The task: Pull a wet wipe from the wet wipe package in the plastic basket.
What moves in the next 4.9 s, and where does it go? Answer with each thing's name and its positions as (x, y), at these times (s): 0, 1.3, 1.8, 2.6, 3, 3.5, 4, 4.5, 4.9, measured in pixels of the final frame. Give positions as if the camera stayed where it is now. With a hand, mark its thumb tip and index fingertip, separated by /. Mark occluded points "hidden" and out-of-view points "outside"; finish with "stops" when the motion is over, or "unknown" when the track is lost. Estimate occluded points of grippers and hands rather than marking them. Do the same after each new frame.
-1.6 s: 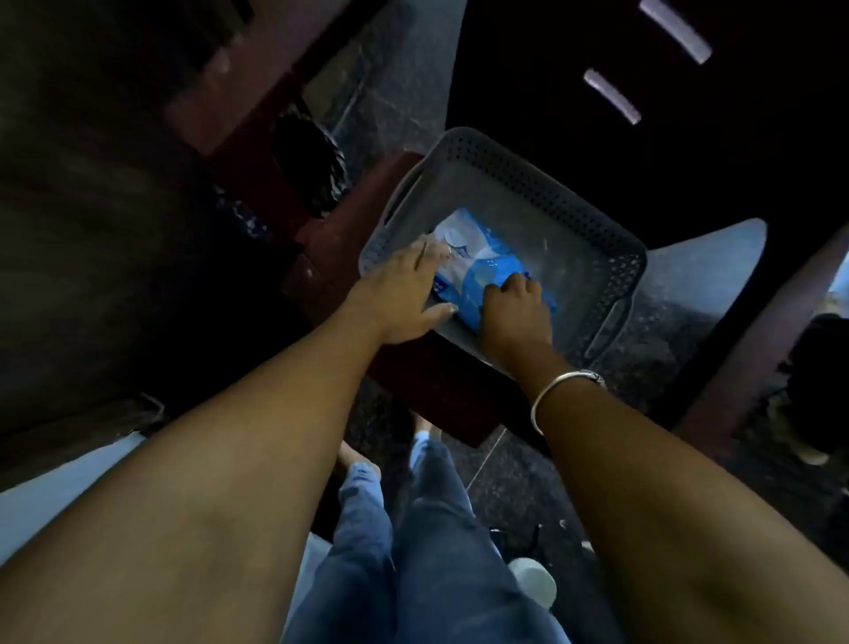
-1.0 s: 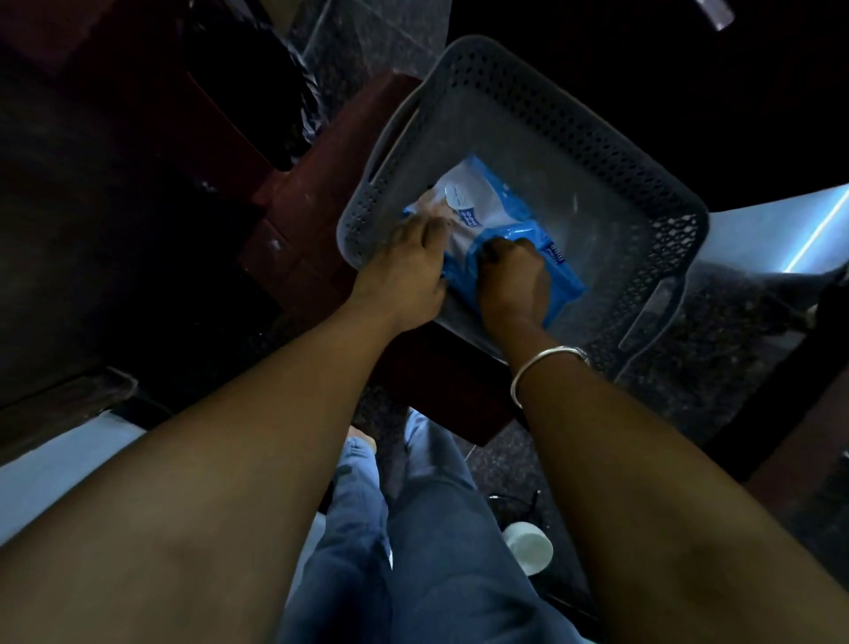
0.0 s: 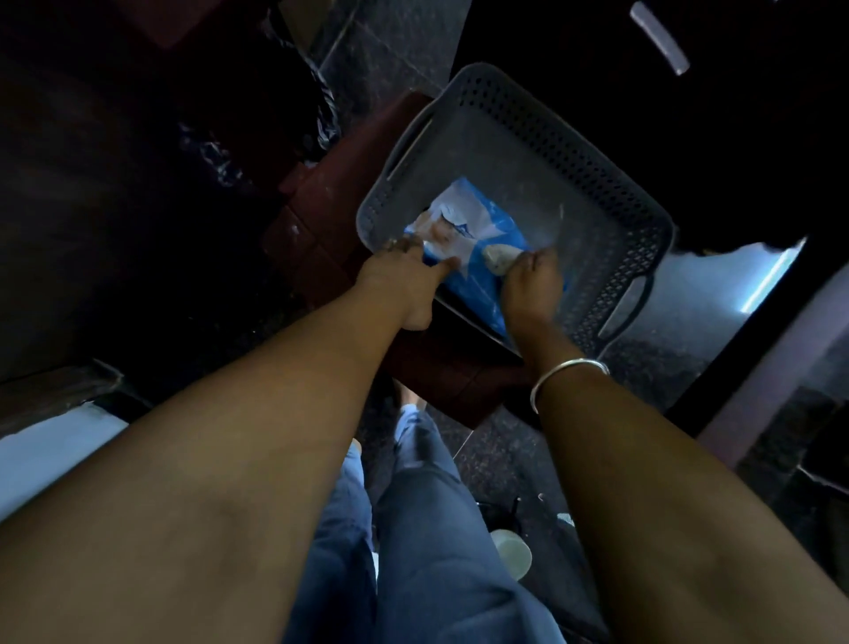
white wet wipe: (501, 259) (485, 249) (487, 252) (467, 258) (503, 269) (511, 275) (483, 294) (503, 262) (502, 258)
blue wet wipe package: (478, 246) (482, 260) (482, 260) (482, 260) (482, 260) (497, 240) (479, 233) stops
left hand: (428, 312)/(458, 250) (480, 256)/(472, 233) (457, 245)/(473, 231) (440, 252)/(444, 224) (488, 268)/(487, 258) (471, 286)/(487, 266) (455, 269)/(465, 257) (480, 274)/(477, 269) (459, 272)/(479, 257)
right hand: (528, 255)/(522, 261) (508, 251)/(509, 235) (512, 249)/(511, 242) (518, 273)/(514, 257) (512, 258)/(520, 278) (514, 268)/(526, 263) (483, 296)/(472, 272) (490, 264)/(507, 252) (489, 256)/(497, 263)

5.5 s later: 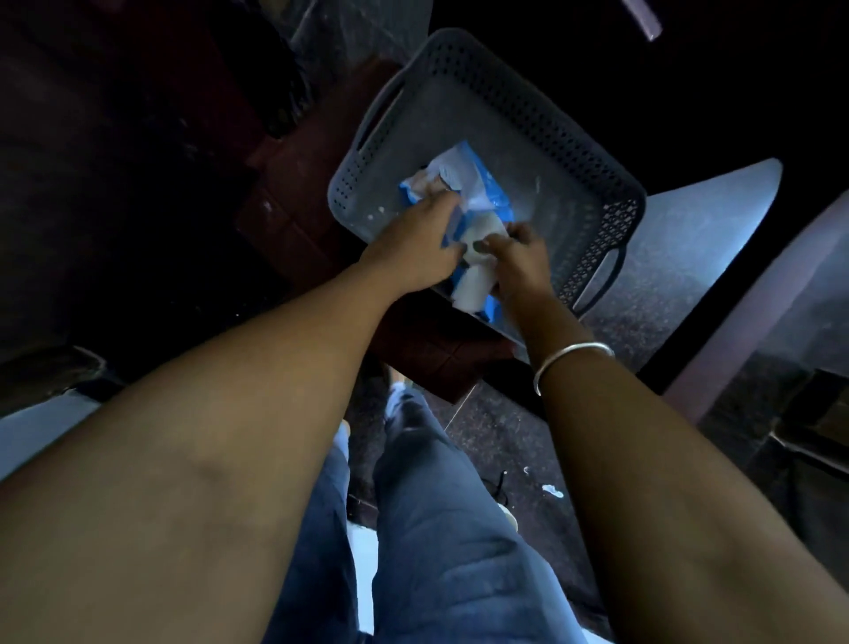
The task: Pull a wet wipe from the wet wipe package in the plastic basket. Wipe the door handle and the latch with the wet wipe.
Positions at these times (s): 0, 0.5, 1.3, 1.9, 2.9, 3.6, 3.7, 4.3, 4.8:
white wet wipe: (479, 262) (278, 165) hidden hidden hidden hidden hidden hidden hidden
blue wet wipe package: (466, 206) (402, 354) hidden hidden hidden hidden hidden hidden hidden
left hand: (464, 245)/(461, 204) (291, 181)/(221, 100) unknown
right hand: (473, 246)/(488, 236) (291, 156)/(270, 139) unknown

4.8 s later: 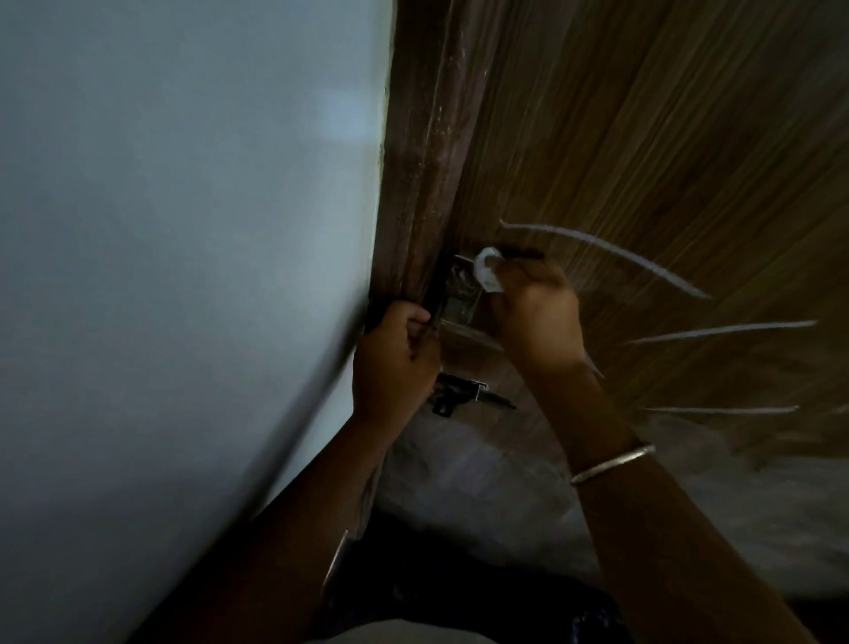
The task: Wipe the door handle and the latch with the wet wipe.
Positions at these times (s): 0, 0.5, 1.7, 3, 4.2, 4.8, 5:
white wet wipe: (488, 270) (491, 268) (442, 295) (457, 298) (456, 328) (509, 342) (513, 342)
left hand: (431, 328)/(429, 315) (428, 334)/(427, 324) (428, 340)/(428, 327) (433, 347)/(432, 338) (449, 359)/(431, 309) (449, 364)/(435, 302) (452, 362)/(443, 295)
right hand: (497, 292)/(496, 266) (499, 270)/(494, 255) (455, 294)/(444, 285) (462, 305)/(457, 284) (460, 343)/(451, 321) (516, 348)/(510, 330) (525, 349)/(516, 329)

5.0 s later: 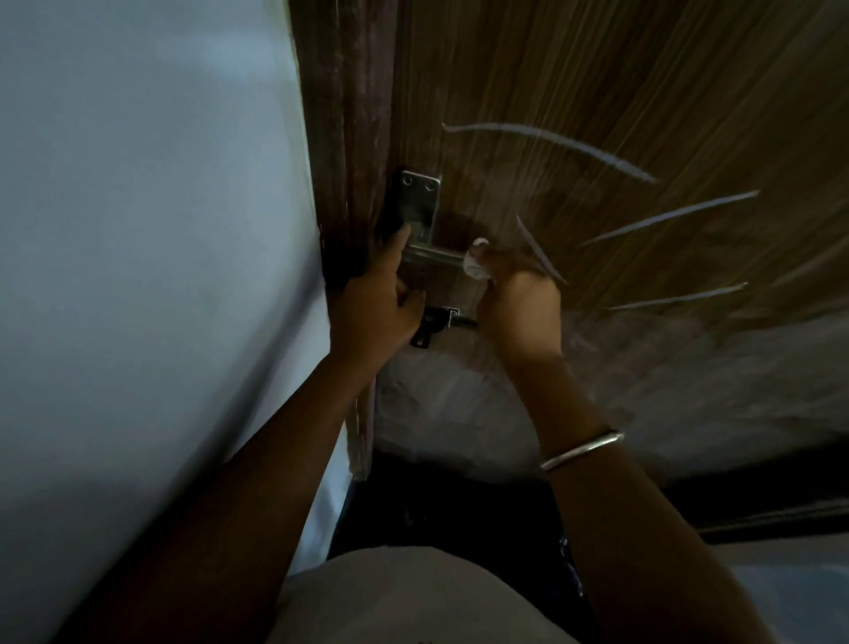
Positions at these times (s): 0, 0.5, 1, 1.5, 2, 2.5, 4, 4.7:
white wet wipe: (476, 260) (500, 275) (503, 283) (494, 288) (493, 288) (485, 248) (424, 203) (400, 243)
left hand: (419, 289)/(401, 222) (420, 295)/(406, 228) (427, 300)/(408, 230) (407, 297)/(405, 228) (404, 292)/(408, 227) (406, 294)/(410, 235) (394, 277)/(389, 239) (393, 285)/(389, 268)
right hand: (489, 265)/(478, 247) (495, 282)/(496, 260) (502, 291)/(501, 275) (490, 293)/(488, 279) (482, 292)/(482, 276) (493, 254)/(490, 236) (438, 222)/(430, 200) (388, 257)/(393, 240)

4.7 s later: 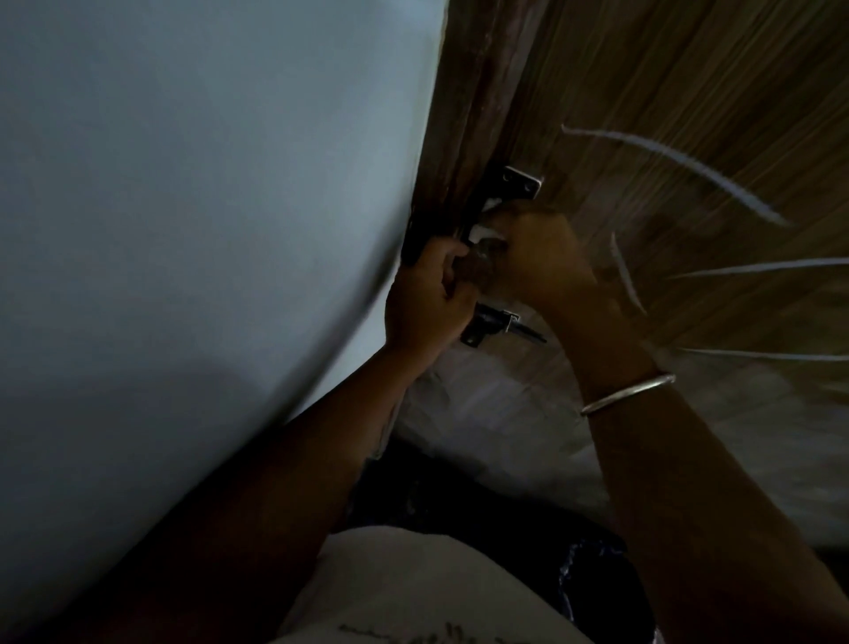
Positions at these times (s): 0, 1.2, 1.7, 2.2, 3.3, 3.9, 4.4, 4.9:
white wet wipe: (483, 232) (533, 255) (567, 277) (510, 257) (475, 233) (511, 258) (605, 285) (575, 292)
left hand: (467, 273)/(466, 255) (471, 281)/(471, 262) (468, 292)/(468, 272) (462, 276)/(454, 259) (459, 262)/(452, 253) (464, 268)/(456, 257) (469, 279)/(471, 258) (476, 284)/(476, 264)
right hand: (468, 244)/(476, 228) (542, 262)/(533, 256) (574, 308)/(577, 282) (510, 279)/(514, 270) (474, 256)/(478, 246) (509, 272)/(514, 264) (607, 287)/(621, 271) (574, 291)/(573, 282)

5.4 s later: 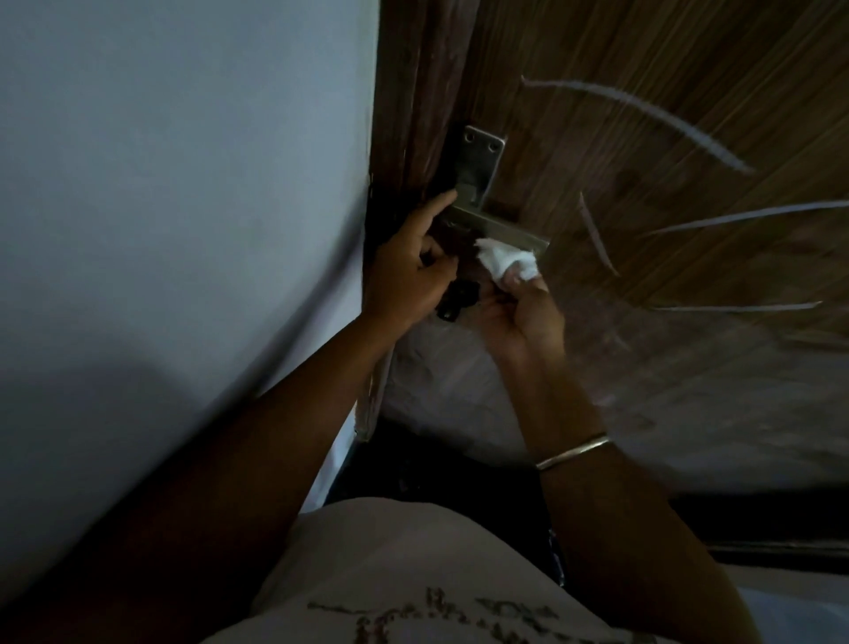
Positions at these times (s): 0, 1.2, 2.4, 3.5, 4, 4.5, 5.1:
white wet wipe: (507, 260) (446, 242) (438, 223) (428, 239) (433, 213) (439, 218) (433, 213)
left hand: (450, 258)/(451, 197) (425, 256)/(432, 201) (398, 242)/(403, 205) (398, 276)/(392, 248) (412, 273)/(403, 247) (414, 268)/(404, 245) (402, 266)/(387, 244)
right hand: (496, 269)/(500, 245) (449, 251)/(440, 231) (418, 248)/(414, 249) (420, 270)/(423, 250) (442, 251)/(442, 220) (442, 253)/(453, 213) (426, 258)/(422, 230)

